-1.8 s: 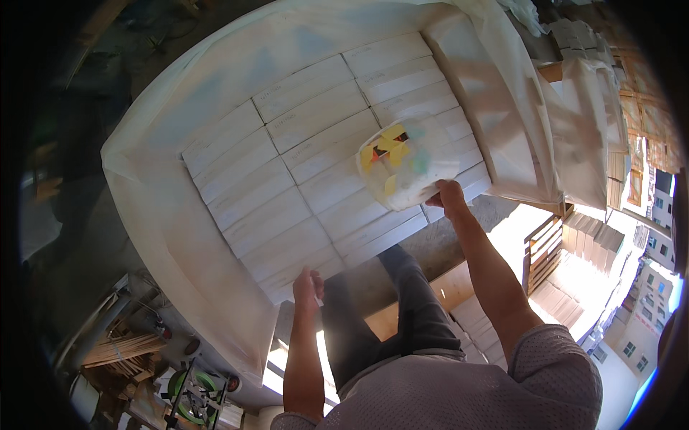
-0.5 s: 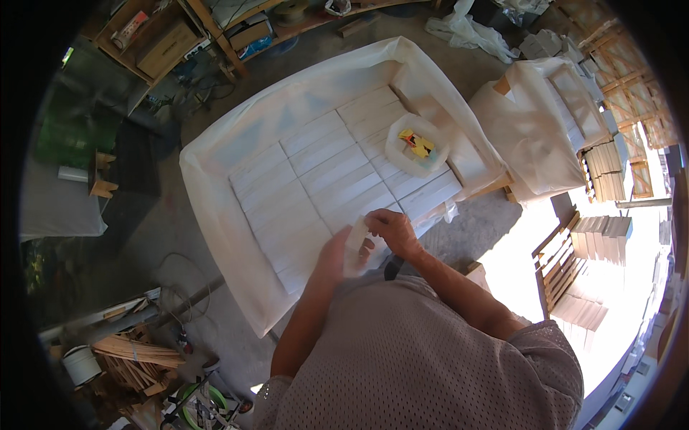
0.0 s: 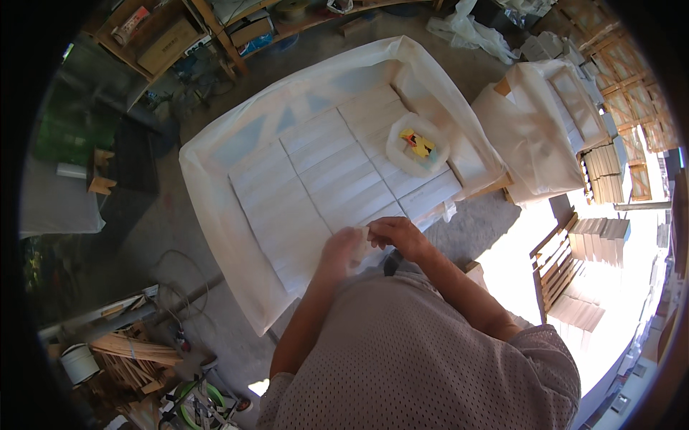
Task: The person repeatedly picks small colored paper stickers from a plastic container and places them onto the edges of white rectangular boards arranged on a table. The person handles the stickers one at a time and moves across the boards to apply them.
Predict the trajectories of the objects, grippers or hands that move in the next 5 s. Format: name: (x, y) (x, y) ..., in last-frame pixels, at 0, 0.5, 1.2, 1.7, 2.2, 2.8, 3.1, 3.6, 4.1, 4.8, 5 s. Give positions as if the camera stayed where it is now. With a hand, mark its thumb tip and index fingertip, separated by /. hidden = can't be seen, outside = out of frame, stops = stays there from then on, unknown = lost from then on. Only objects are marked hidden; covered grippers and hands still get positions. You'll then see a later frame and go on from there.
white sticker label: (363, 238) (364, 237) (362, 233) (362, 231) (363, 232) (381, 238) (401, 223) (427, 197) (451, 201) (379, 229) (368, 237)
yellow backing paper: hidden hidden hidden hidden hidden (381, 246) (402, 233) (427, 206) (406, 154) hidden hidden
left hand: (356, 231)/(361, 236) (358, 231)/(362, 235) (359, 229)/(362, 231) (363, 230)/(361, 231) (357, 228)/(358, 229) (376, 235)/(380, 234) (392, 225)/(394, 224) (420, 196)/(419, 197) (409, 158)/(406, 160) (369, 237)/(372, 246) (360, 249)/(362, 255)
right hand: (375, 226)/(368, 231) (375, 225)/(370, 232) (372, 227)/(370, 230) (368, 229)/(370, 227) (370, 225)/(370, 220) (384, 229)/(382, 232) (399, 220)/(399, 223) (430, 196)/(428, 199) (454, 204)/(452, 208) (389, 228)/(392, 230) (377, 234)/(380, 236)

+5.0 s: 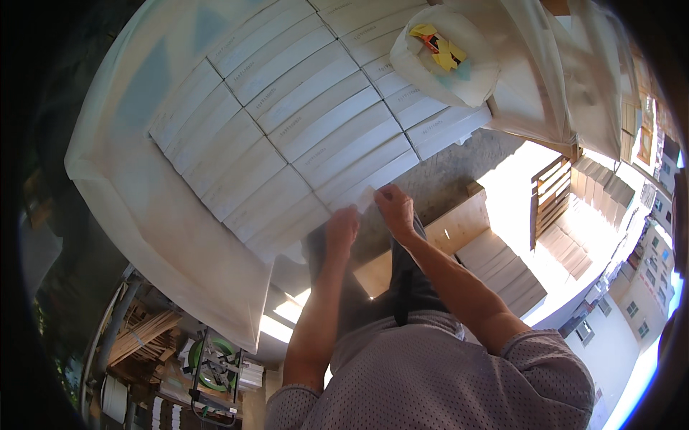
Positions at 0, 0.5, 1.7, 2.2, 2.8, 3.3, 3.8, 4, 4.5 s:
stack of white labels: hidden hidden hidden hidden (323, 213) (337, 232) (341, 237) (342, 246) (337, 252)
white sticker label: (365, 200) (325, 170) (307, 146) stops
white sticker label: hidden hidden hidden hidden hidden (338, 214) (350, 209) (355, 218) (349, 222)
left hand: (352, 210)/(355, 217) (315, 176)/(319, 182) (300, 148)/(296, 157) (302, 146)/(295, 155) (310, 180)/(330, 183) (328, 194)/(351, 201) (335, 200)/(351, 207) (347, 210)/(353, 218) (346, 217)/(347, 223)
right hand: (378, 192)/(381, 192) (336, 161)/(338, 162) (319, 138)/(324, 140) (319, 136)/(322, 135) (327, 196)/(324, 186) (345, 208)/(341, 203) (365, 200)/(362, 200) (368, 215)/(367, 212) (360, 211)/(356, 216)

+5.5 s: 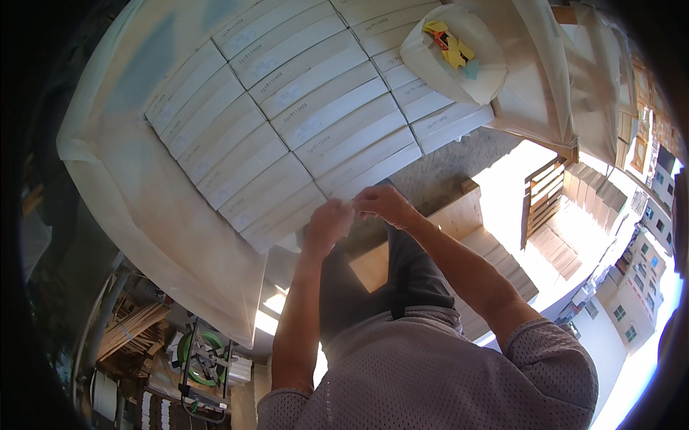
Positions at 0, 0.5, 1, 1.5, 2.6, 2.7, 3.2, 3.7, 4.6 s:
white sticker label: (348, 214) (352, 217) (350, 208) (375, 205) (420, 170) (413, 172) (360, 184) (336, 173) (324, 172)
yellow backing paper: hidden hidden hidden (381, 212) (430, 56) (430, 56) (430, 56) hidden hidden
left hand: (347, 209)/(348, 210) (351, 207)/(347, 206) (346, 206)/(346, 206) (369, 197)/(369, 196) (442, 88)/(427, 92) (419, 130)/(403, 136) (347, 191)/(348, 194) (323, 167)/(322, 170) (311, 177)/(312, 180)
right hand: (358, 205)/(356, 207) (355, 202)/(358, 206) (359, 201)/(359, 195) (379, 191)/(376, 192) (435, 167)/(431, 171) (428, 169)/(424, 172) (373, 172)/(373, 174) (346, 159)/(349, 161) (321, 157)/(319, 163)

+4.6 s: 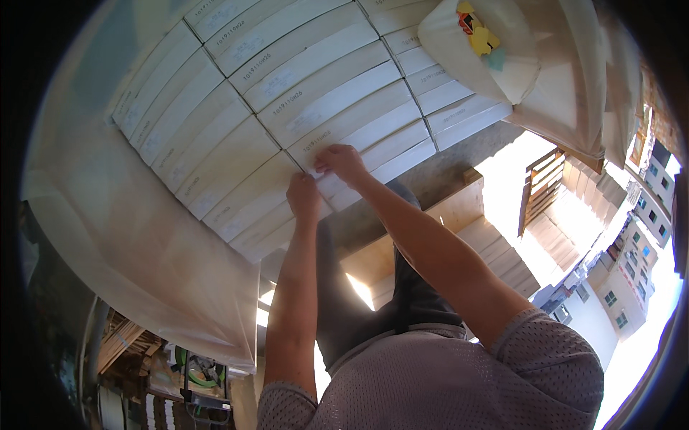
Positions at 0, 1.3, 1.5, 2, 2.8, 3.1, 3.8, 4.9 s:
stack of white labels: hidden (371, 251) (373, 254) (372, 257) (358, 258) (357, 259) (354, 260) hidden
white sticker label: hidden (379, 232) (380, 229) (387, 222) (377, 221) (376, 222) (373, 221) (426, 196)
left hand: (307, 176)/(308, 179) (365, 214)/(389, 225) (366, 211)/(389, 219) (388, 217)/(386, 220) (377, 219)/(376, 221) (377, 220)/(376, 222) (369, 217)/(369, 219) (422, 192)/(420, 193)
right hand: (320, 154)/(317, 160) (391, 226)/(386, 222) (398, 215)/(394, 213) (405, 208)/(397, 212) (391, 214)/(385, 216) (385, 216)/(385, 220) (388, 215)/(384, 212) (430, 190)/(425, 189)

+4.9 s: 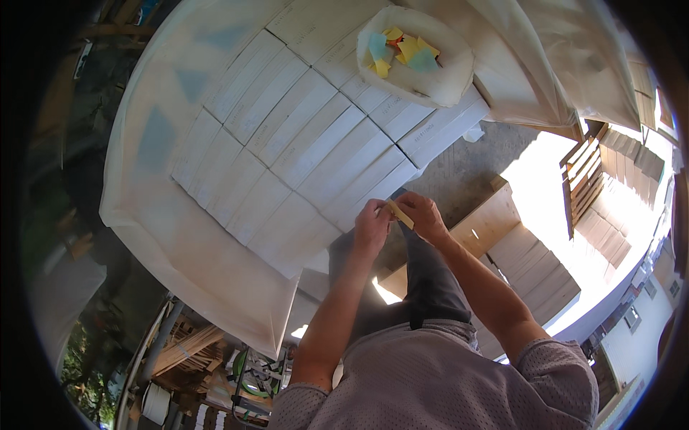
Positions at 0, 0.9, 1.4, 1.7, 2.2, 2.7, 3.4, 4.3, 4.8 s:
stack of white labels: hidden hidden hidden hidden hidden hidden (346, 263) (385, 271) (358, 311)
white sticker label: (395, 211) (410, 193) (374, 223) (364, 229) (359, 224) (352, 226) hidden hidden hidden
white sticker label: hidden hidden hidden hidden hidden hidden hidden (394, 245) (370, 294)
yellow backing paper: (402, 215) (381, 68) (381, 68) hidden hidden hidden hidden hidden hidden
left hand: (389, 207)/(390, 209) (383, 129)/(381, 138) (366, 233)/(365, 236) (354, 228)/(354, 230) (350, 222)/(348, 224) (344, 229)/(343, 231) (344, 234)/(351, 239) (373, 236)/(392, 241) (357, 281)/(359, 275)
right hand: (397, 205)/(397, 205) (424, 187)/(423, 190) (385, 217)/(387, 217) (372, 217)/(374, 220) (366, 212)/(371, 216) (355, 211)/(354, 216) (379, 210)/(378, 211) (409, 238)/(404, 233) (390, 292)/(375, 287)

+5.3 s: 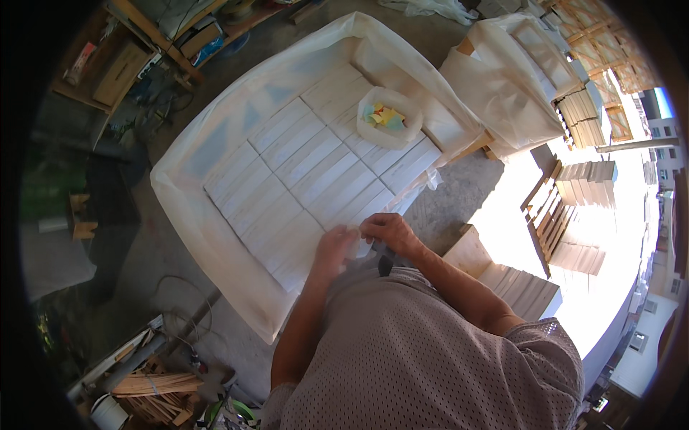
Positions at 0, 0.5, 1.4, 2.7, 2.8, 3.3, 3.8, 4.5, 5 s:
white sticker label: (360, 242) (359, 248) (354, 252) (360, 236) (364, 232) (405, 190) (432, 178) (402, 192) (399, 193)
yellow backing paper: hidden hidden hidden (365, 244) (368, 241) (403, 213) (384, 144) (391, 145) (391, 145)
left hand: (352, 230)/(354, 234) (353, 236)/(355, 239) (351, 242)/(350, 243) (351, 230)/(356, 229) (356, 223)/(362, 222) (401, 186)/(400, 188) (387, 128)/(386, 132) (397, 198)/(391, 208) (393, 195)/(386, 206)
right hand: (366, 226)/(364, 232) (366, 235)/(363, 240) (359, 241)/(359, 245) (367, 220)/(364, 222) (372, 217)/(370, 222) (409, 185)/(406, 191) (437, 173)/(434, 178) (410, 184)/(410, 188) (408, 185)/(409, 188)

